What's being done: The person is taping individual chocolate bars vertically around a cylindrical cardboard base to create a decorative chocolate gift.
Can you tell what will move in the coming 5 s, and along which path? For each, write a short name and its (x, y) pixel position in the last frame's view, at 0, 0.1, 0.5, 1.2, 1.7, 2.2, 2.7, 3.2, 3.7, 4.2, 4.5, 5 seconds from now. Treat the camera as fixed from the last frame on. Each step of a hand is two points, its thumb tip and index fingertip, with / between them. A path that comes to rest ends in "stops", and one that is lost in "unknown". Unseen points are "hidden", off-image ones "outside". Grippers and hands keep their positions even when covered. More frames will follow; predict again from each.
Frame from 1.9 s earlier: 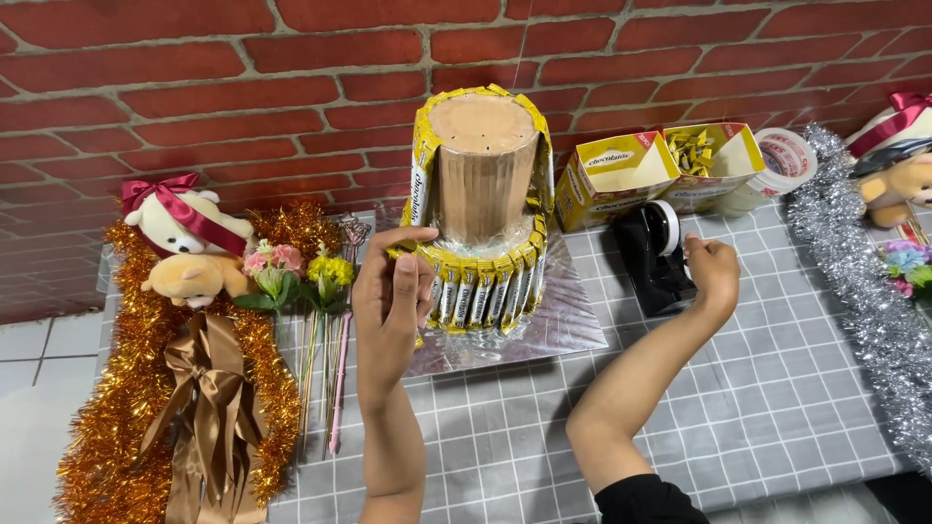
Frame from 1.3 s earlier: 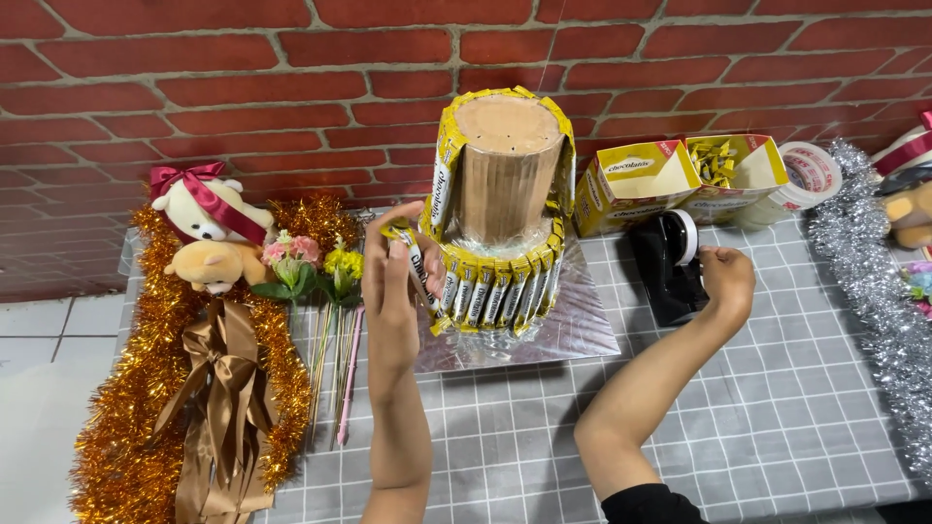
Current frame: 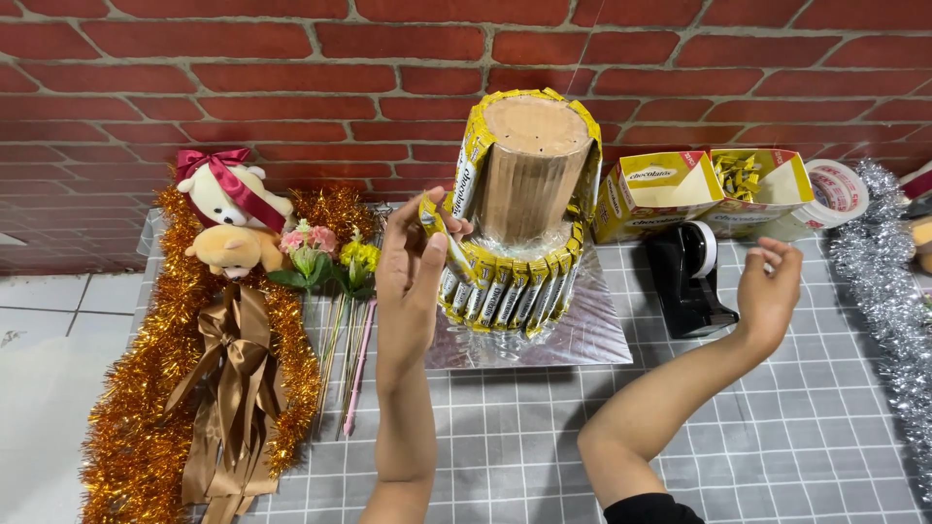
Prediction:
yellow and white wrapped chocolate bar: (451, 247) (455, 247) (476, 250) (495, 277) (501, 271) (504, 275) (477, 331) (442, 299) (441, 296) (456, 301) stops
left hand: (440, 236)/(437, 194) (446, 240)/(440, 207) (480, 257)/(487, 219) (515, 274)/(515, 254) (500, 252)/(503, 262) (504, 256)/(505, 258) (478, 254)/(486, 264) (427, 234)/(436, 242) (453, 244)/(466, 236) stops
right hand: (759, 254)/(764, 242) (768, 235)/(767, 225) (607, 246)/(584, 237) (523, 249)/(517, 247) (526, 251)/(515, 242) (522, 254)/(516, 249) (514, 255)/(508, 260) (547, 252)/(537, 245) (638, 224)/(628, 218) (730, 268)/(703, 264) (699, 262)/(680, 262) (705, 260)/(688, 259)

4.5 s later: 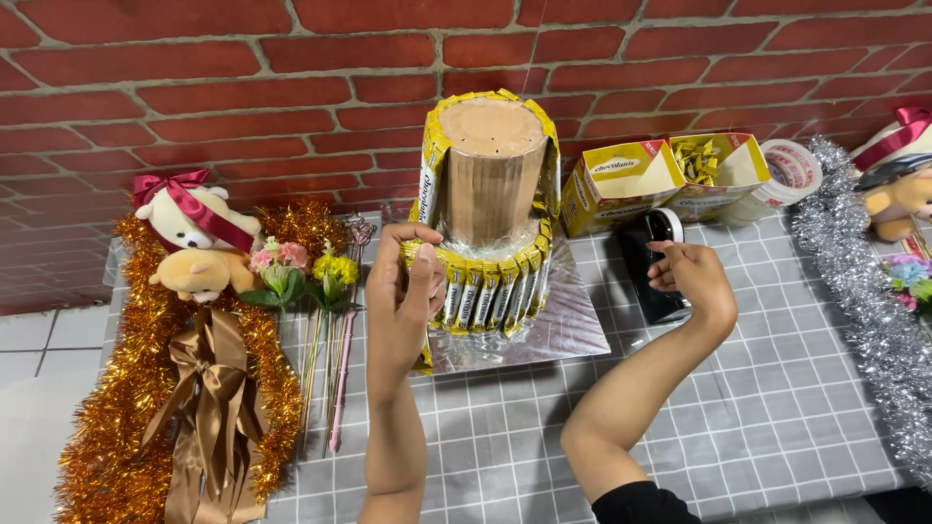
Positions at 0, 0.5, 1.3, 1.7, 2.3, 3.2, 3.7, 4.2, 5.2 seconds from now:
yellow and white wrapped chocolate bar: (428, 306) (427, 307) (418, 305) (419, 304) (469, 282) (487, 244) (452, 203) (445, 199) (435, 186)
left hand: (424, 252)/(440, 243) (421, 252)/(437, 243) (411, 265)/(444, 237) (412, 265)/(445, 237) (479, 277)/(466, 206) (487, 264)/(484, 239) (441, 229)/(436, 205) (449, 219)/(432, 203) (446, 184)/(441, 143)
right hand: (669, 246)/(652, 248) (675, 244)/(659, 244) (668, 243)/(655, 245) (673, 244)/(665, 245) (529, 270)/(511, 236) (525, 210)/(526, 208) (460, 160)/(475, 165) (454, 150)/(468, 149) (454, 148)/(460, 138)

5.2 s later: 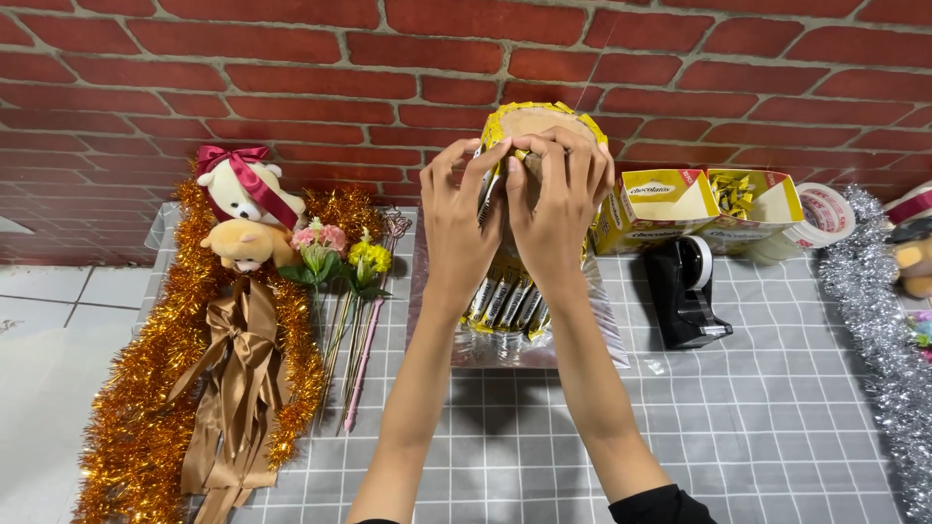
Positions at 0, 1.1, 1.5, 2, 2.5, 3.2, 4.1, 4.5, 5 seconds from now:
left hand: (500, 189)/(504, 150) (491, 180)/(502, 149) (493, 177)/(504, 147) (493, 176)/(504, 147) (495, 175)/(504, 145) (473, 161)/(503, 147) (478, 161)/(505, 149) (510, 152)/(503, 154) (512, 153)/(501, 152)
right hand: (516, 156)/(521, 147) (724, 304)/(724, 305) (712, 313)/(710, 317) (716, 334)/(711, 346) (753, 337)/(739, 334) (543, 181)/(525, 148) (543, 166)/(520, 140) (546, 166)/(525, 148) (553, 165)/(571, 116)

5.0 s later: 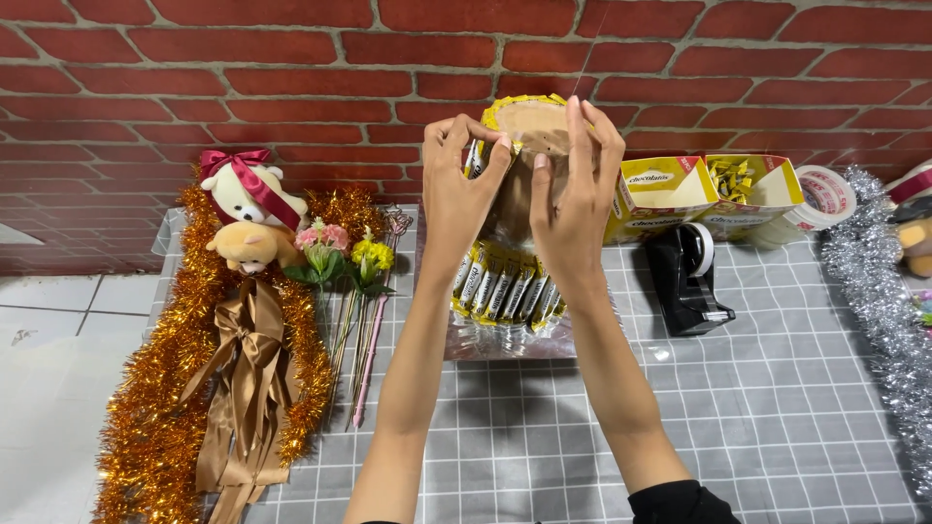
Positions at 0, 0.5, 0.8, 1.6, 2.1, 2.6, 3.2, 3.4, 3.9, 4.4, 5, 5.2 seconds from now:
yellow and white wrapped chocolate bar: hidden hidden hidden hidden hidden hidden (740, 173) (741, 172) (788, 147) (594, 247) (531, 259) (527, 266)
left hand: (507, 144)/(497, 144) (501, 144)/(496, 144) (502, 161)/(496, 133) (497, 227)/(496, 213) (479, 223)/(479, 212) (488, 230)/(492, 218) (497, 233)/(501, 222) (496, 234)/(500, 222) (500, 235)/(503, 223) (571, 290)/(556, 241) (507, 254)/(502, 240) (506, 249)/(504, 238)
right hand: (549, 156)/(564, 105) (526, 142)/(516, 133) (520, 158)/(514, 138) (790, 172)/(776, 158) (763, 186)/(736, 173) (771, 190)/(747, 169) (742, 171)/(737, 175) (751, 171)/(738, 177) (845, 125)/(835, 143) (645, 216)/(648, 198) (571, 281)/(567, 272) (559, 295)/(555, 286)

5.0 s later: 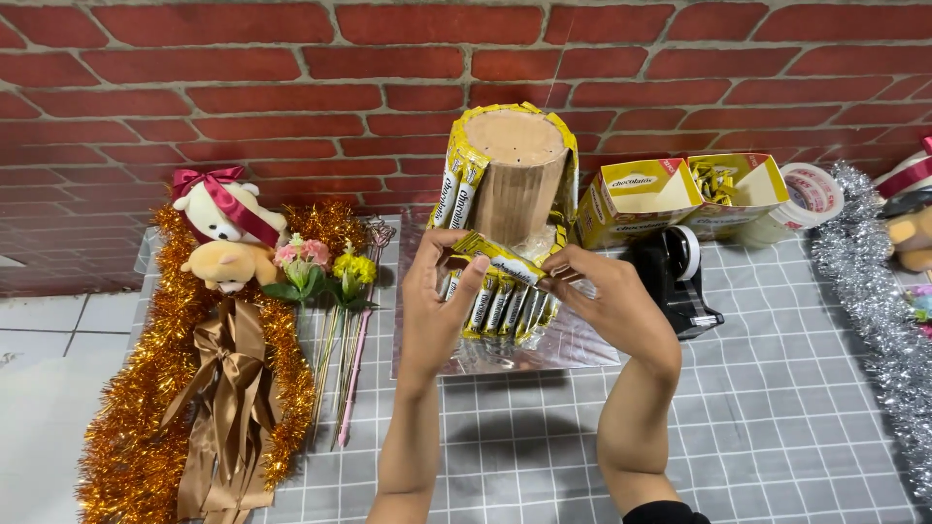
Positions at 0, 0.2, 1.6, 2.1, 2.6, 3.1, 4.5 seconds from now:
yellow and white wrapped chocolate bar: (504, 261) (500, 267) (513, 291) (507, 272) (488, 201) stops
left hand: (477, 256)/(473, 243) (474, 252)/(473, 240) (528, 305)/(513, 276) (461, 236)/(438, 194) (473, 232)/(447, 194) (481, 235)/(476, 206) (482, 174)/(490, 149)
right hand: (547, 281)/(542, 272) (535, 295)/(532, 287) (527, 284)/(522, 282) (527, 229)/(522, 231) (504, 146)/(504, 152) (499, 145)/(503, 144) (571, 190)/(575, 149)

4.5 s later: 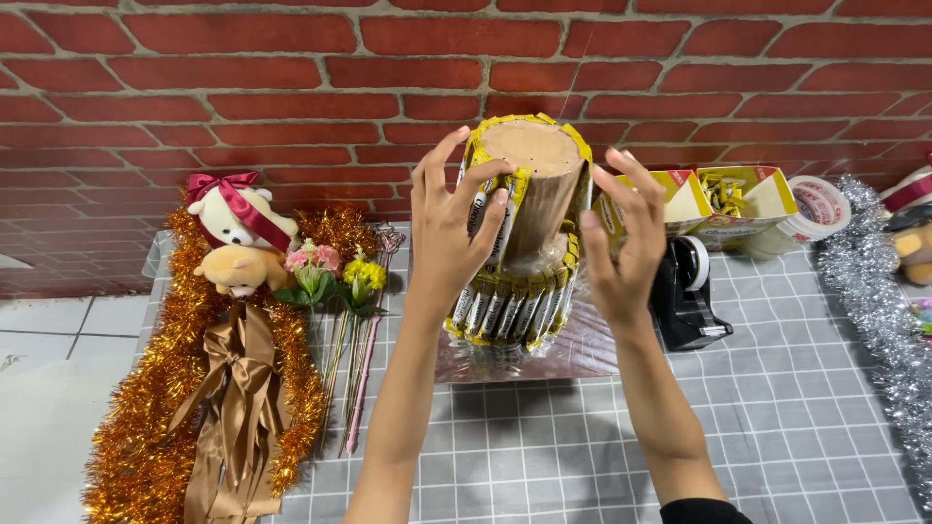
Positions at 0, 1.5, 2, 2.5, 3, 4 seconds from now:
left hand: (500, 192)/(509, 168) (508, 195)/(504, 170) (508, 194)/(505, 169) (510, 197)/(507, 169) (516, 202)/(508, 172) (513, 204)/(509, 174)
right hand: (590, 210)/(594, 171) (722, 332)/(719, 347) (716, 339)/(713, 348) (749, 331)/(748, 335) (565, 202)/(555, 198) (521, 168)/(528, 164)

